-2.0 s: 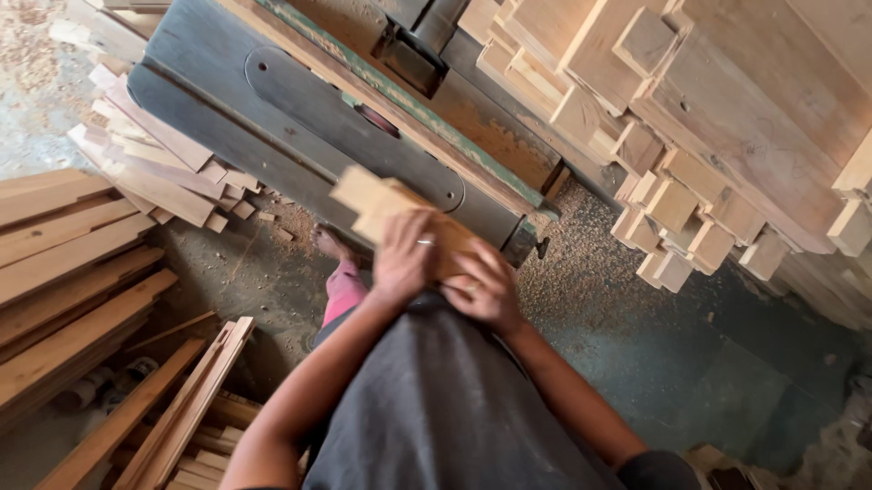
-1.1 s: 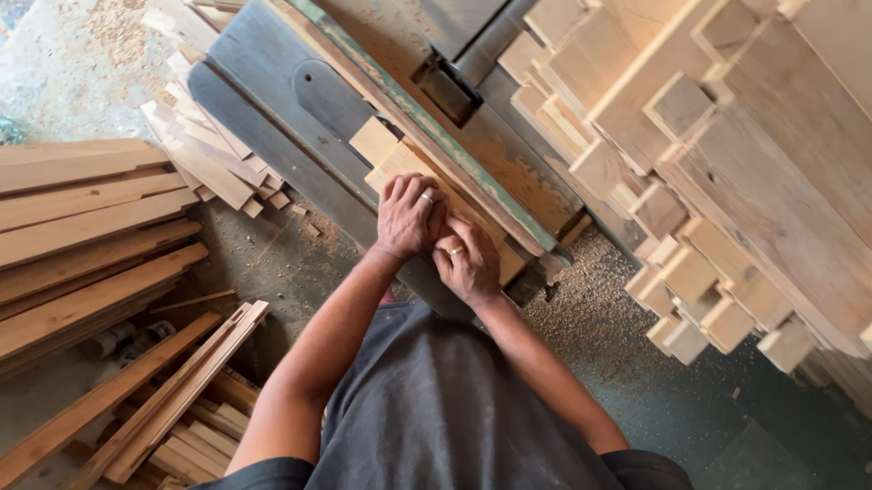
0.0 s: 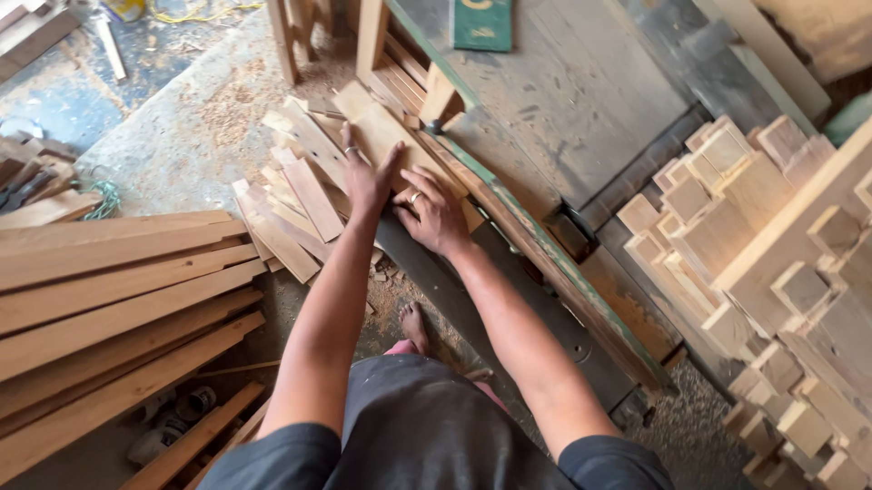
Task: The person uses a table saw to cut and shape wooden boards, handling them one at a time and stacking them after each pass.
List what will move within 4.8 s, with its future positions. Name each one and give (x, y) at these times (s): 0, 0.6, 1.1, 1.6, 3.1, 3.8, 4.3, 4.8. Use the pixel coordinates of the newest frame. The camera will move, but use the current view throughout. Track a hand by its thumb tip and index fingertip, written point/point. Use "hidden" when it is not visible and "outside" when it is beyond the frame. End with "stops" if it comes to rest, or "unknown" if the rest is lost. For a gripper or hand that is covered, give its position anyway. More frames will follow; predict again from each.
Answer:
short wooden board with tenon ends: (402, 158) (309, 290) (303, 170) hidden hidden hidden hidden hidden
longer wide wooden board with tenon ends: hidden hidden hidden hidden outside (650, 463) (645, 412) (610, 380)
left hand: (399, 150)/(351, 127) (289, 284)/(254, 285) (315, 208)/(308, 206) (392, 295)/(402, 294) outside/(649, 453) outside/(700, 484) (665, 405)/(661, 399) (627, 364)/(625, 362)
right hand: (402, 209)/(404, 203) (434, 352)/(432, 345) (446, 368)/(450, 367) (479, 377)/(479, 375) outside outside/(677, 489) (647, 461)/(657, 438) (617, 429)/(619, 408)

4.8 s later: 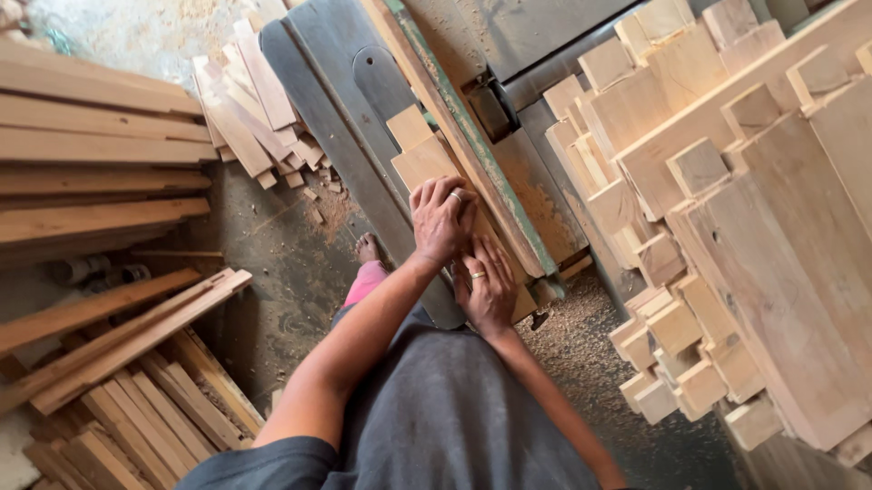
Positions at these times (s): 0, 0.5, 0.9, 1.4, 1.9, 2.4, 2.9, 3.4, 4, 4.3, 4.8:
longer wide wooden board with tenon ends: (456, 215) (434, 171) (412, 124) (381, 75) (357, 44) (342, 8) (363, 176) (483, 253) (419, 143) (379, 86) outside
left hand: (474, 201)/(471, 197) (448, 156)/(445, 152) (427, 109)/(423, 106) (396, 60)/(390, 60) (373, 29)/(368, 31) outside (365, 192)/(381, 180) (494, 254)/(496, 241) (430, 146)/(426, 132) (393, 88)/(386, 75) outside
right hand: (455, 264)/(465, 249) (431, 222)/(440, 210) (410, 175)/(416, 166) (381, 130)/(382, 120) (355, 95)/(358, 88) (333, 62)/(346, 62) (366, 242)/(367, 228) (472, 296)/(482, 290) (408, 183)/(413, 178) (369, 128)/(374, 126) (317, 25)/(319, 22)

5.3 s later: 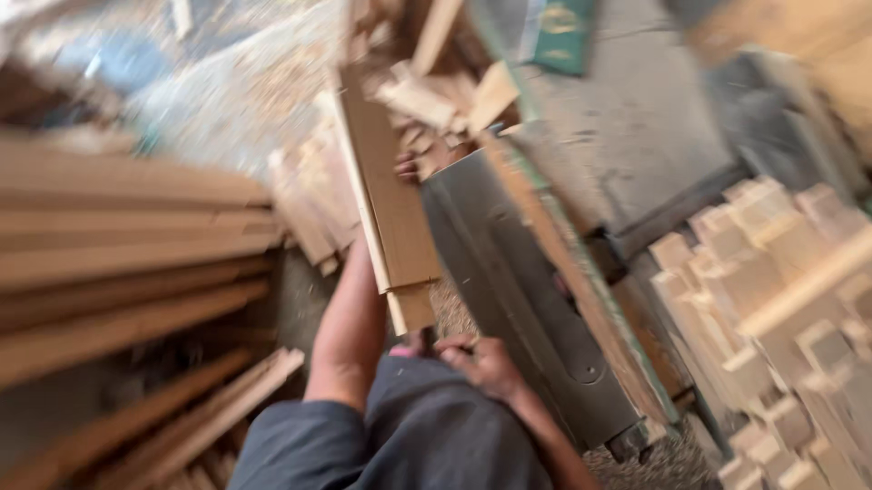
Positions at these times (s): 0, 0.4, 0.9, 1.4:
longer wide wooden board with tenon ends: (386, 191) (366, 263) (386, 305) (348, 206)
left hand: (377, 162)/(404, 150) (363, 219)/(380, 189) (366, 301)/(390, 299) (370, 242)/(361, 241)
right hand: (447, 355)/(441, 346) (432, 383)/(418, 379) (409, 361)/(409, 371) (434, 359)/(433, 365)

